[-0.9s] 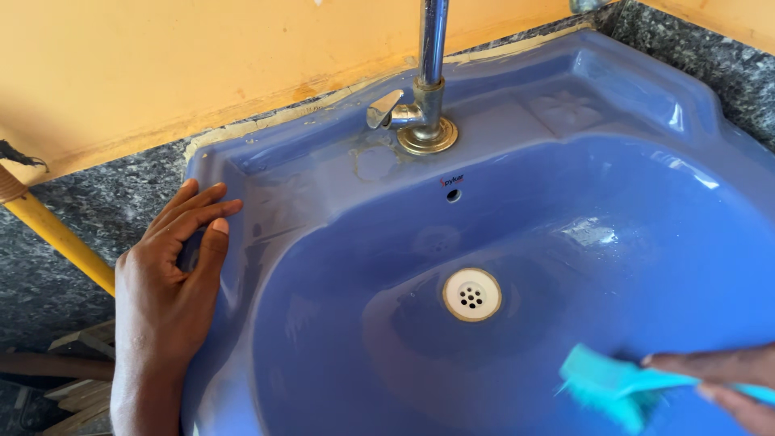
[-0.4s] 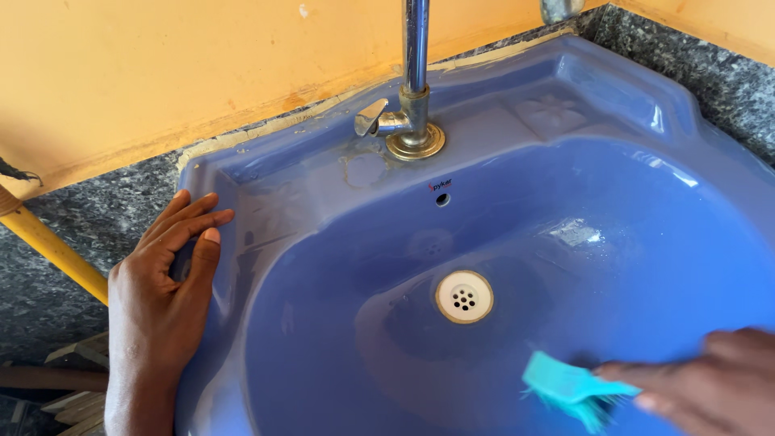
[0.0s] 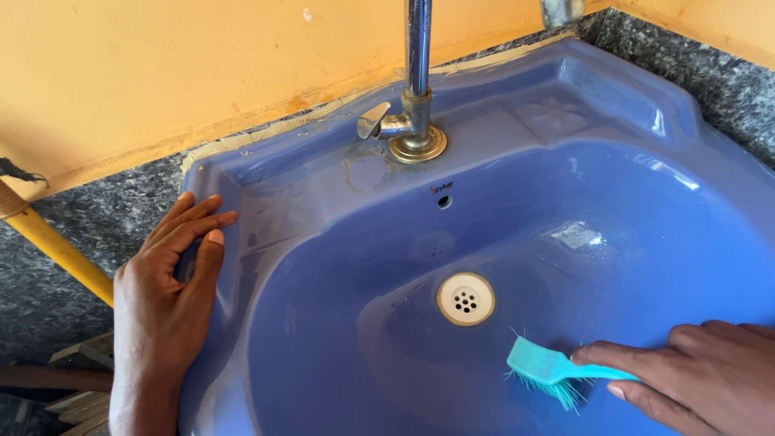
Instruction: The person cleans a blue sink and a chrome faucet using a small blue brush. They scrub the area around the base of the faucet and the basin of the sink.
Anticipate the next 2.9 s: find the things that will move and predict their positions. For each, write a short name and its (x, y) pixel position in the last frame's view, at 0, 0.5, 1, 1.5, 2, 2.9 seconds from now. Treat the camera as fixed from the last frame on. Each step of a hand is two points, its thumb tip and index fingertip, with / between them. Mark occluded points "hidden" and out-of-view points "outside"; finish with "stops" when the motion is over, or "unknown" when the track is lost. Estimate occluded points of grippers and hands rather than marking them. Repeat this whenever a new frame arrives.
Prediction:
small turquoise scrub brush: (561, 369) (587, 372) (584, 387) (597, 395) (594, 402) (542, 395)
right hand: (630, 390)/(599, 370) (661, 389)/(622, 362) (646, 392)/(608, 367) (655, 397)/(607, 376) (659, 396)/(614, 374) (612, 408)/(574, 382)

